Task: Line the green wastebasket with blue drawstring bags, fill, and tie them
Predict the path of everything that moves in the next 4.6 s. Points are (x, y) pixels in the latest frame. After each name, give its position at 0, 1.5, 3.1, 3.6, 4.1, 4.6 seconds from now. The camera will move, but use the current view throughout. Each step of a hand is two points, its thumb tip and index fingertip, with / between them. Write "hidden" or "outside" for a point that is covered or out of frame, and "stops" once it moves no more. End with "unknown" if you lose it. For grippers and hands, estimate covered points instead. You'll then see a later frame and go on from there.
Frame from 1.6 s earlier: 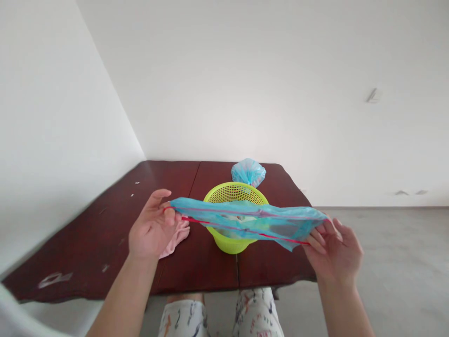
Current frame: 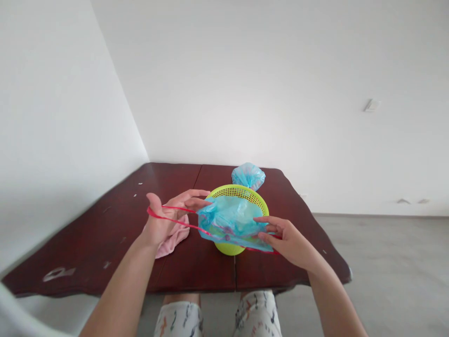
blue drawstring bag: (233, 222) (238, 214) (256, 235) (244, 225) (236, 222) (256, 239)
right hand: (256, 233)/(252, 221) (327, 192)/(319, 192) (267, 200)/(250, 191) (265, 189)/(266, 207) (246, 217)/(246, 209) (244, 208)/(242, 208)

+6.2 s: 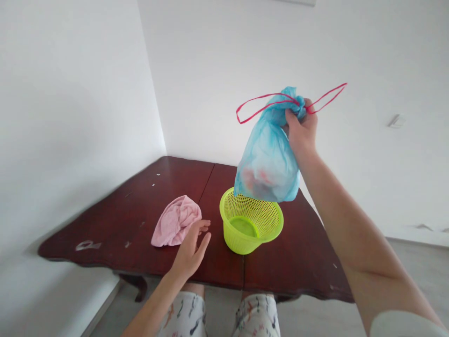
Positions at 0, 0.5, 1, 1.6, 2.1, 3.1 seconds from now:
blue drawstring bag: (269, 157) (236, 161) (229, 178) (235, 179) stops
pink cloth: (176, 222) (176, 222) (176, 222) (183, 216) (182, 228) (251, 253)
left hand: (208, 233)/(209, 225) (204, 238)/(206, 244) (207, 239)/(207, 247) (194, 223)/(181, 205) (181, 229)/(181, 225) (242, 281)/(239, 251)
right hand: (286, 107)/(285, 105) (247, 142)/(248, 133) (229, 175)/(234, 176) (315, 198)/(309, 202) (238, 299)/(234, 296) (238, 278)/(245, 247)

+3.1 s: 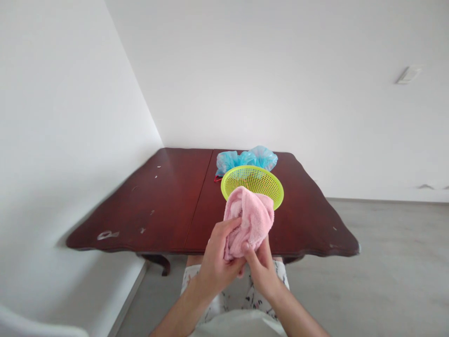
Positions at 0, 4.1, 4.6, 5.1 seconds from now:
pink cloth: (248, 220) (259, 205) (248, 163) (172, 221)
right hand: (241, 244)/(248, 219) (234, 203)/(237, 200) (248, 176)/(244, 163) (173, 261)/(168, 233)

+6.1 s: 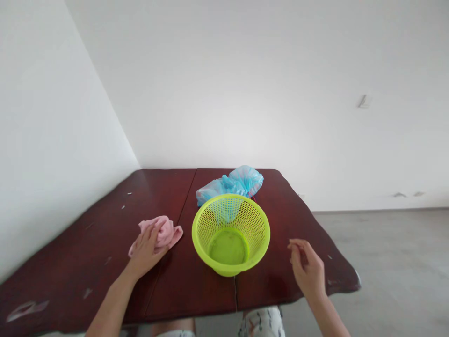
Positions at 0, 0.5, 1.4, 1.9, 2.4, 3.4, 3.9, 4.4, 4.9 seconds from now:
blue drawstring bag: (246, 181) (246, 180) (272, 209) (278, 207) (274, 203) (288, 259) (295, 278) (293, 273) (287, 273)
right hand: (289, 247)/(286, 243) (252, 195)/(252, 187) (323, 255)/(326, 241) (279, 249)/(269, 232) (276, 220)/(279, 207) (277, 287)/(271, 284) (264, 312)/(260, 322) (294, 293)/(290, 301) (322, 283)/(315, 278)

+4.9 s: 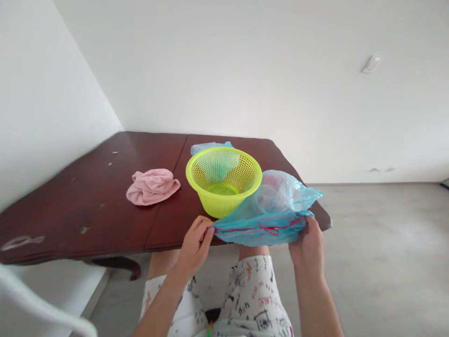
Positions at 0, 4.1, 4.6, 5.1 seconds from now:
blue drawstring bag: (275, 206) (295, 251) (287, 244) (277, 251)
white and orange plastic bag bundle: hidden (109, 157) (163, 157) (161, 156)
left hand: (213, 228)/(218, 232) (122, 169)/(100, 158) (169, 167)/(159, 154) (148, 210)/(148, 203)
right hand: (303, 213)/(298, 212) (356, 217)/(351, 223) (306, 202)/(308, 198) (280, 209)/(279, 212)

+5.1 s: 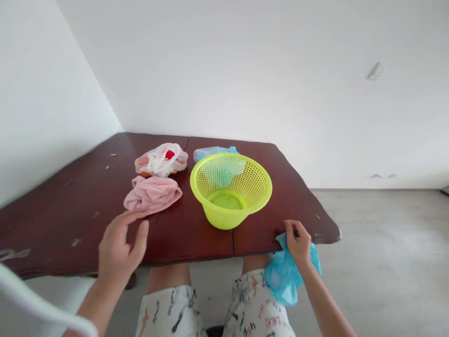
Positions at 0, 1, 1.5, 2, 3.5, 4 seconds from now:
blue drawstring bag: (215, 152) (215, 152) (215, 152) (215, 152) hidden (336, 119)
blue drawstring bag: (289, 270) (282, 232) (289, 223) (289, 205) (282, 203) (282, 203)
left hand: (148, 224)/(148, 216) (249, 242)/(264, 220) (273, 262)/(271, 234) (275, 266)/(271, 231) (274, 263)/(270, 232) (269, 263)/(272, 237)
right hand: (289, 220)/(287, 223) (280, 216)/(284, 207) (274, 185)/(273, 175) (256, 188)/(259, 178) unknown

